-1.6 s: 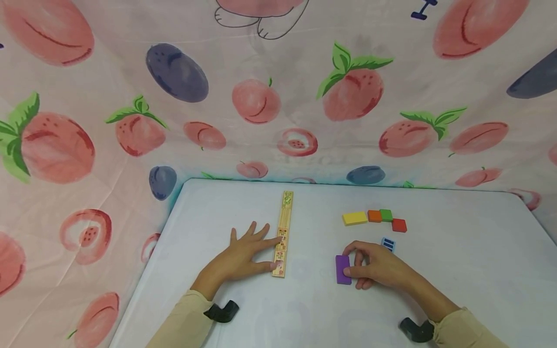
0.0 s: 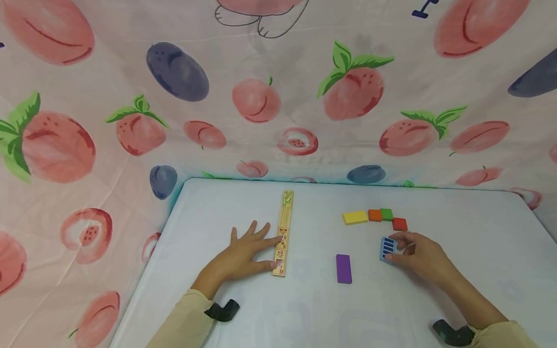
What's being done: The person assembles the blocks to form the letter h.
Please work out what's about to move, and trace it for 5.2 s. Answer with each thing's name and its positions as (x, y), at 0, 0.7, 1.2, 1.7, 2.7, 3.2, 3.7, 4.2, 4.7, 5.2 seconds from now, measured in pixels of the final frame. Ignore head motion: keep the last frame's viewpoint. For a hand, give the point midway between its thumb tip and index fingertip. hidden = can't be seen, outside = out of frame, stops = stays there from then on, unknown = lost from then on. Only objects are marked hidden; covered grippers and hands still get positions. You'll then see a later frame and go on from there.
blue striped block: (387, 249) (381, 248) (361, 241) (350, 238) (342, 240) stops
right hand: (388, 247) (381, 243) (362, 236) (353, 233) (344, 235) stops

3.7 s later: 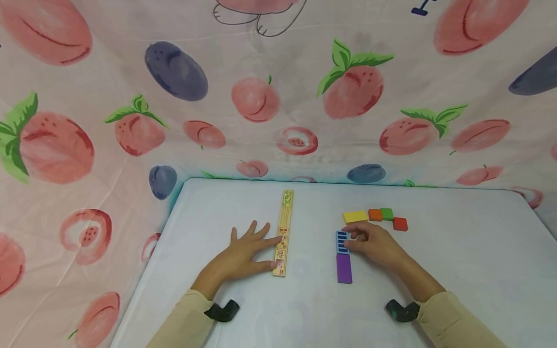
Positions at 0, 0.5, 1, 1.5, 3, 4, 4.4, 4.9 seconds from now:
right hand: (344, 237) (345, 238) (344, 238) (344, 238) (345, 238) (353, 220) (361, 212) (360, 215)

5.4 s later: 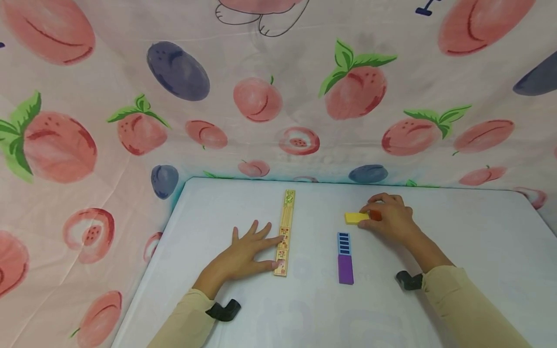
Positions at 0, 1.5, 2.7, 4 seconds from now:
yellow rectangular block: (357, 217) (317, 222) (305, 224) (303, 224)
right hand: (360, 218) (321, 222) (310, 221) (310, 222)

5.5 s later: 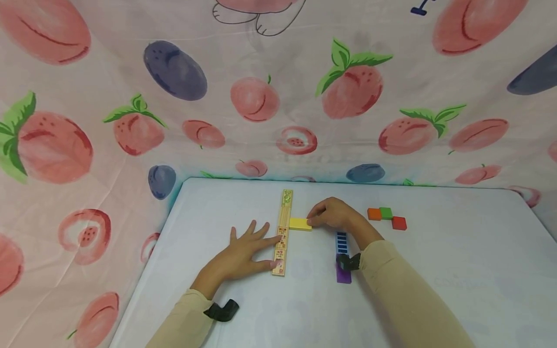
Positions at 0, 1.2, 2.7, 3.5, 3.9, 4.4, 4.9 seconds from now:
red square block: (399, 223) (399, 223) (400, 224) (384, 223) (360, 216) (342, 218) (328, 223)
right hand: (309, 221) (387, 202) (397, 224) (384, 220) (360, 215) (342, 215) (330, 219)

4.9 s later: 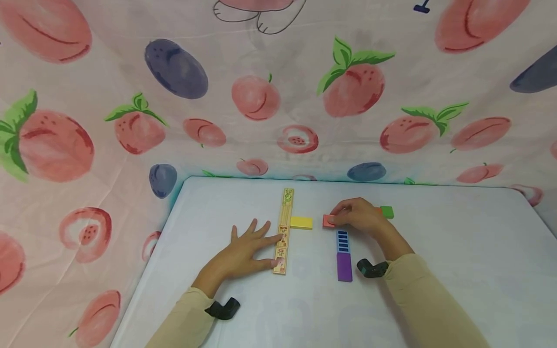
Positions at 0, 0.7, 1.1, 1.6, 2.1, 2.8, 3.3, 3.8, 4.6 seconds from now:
red square block: (329, 221) (327, 224) (325, 225) (320, 224) stops

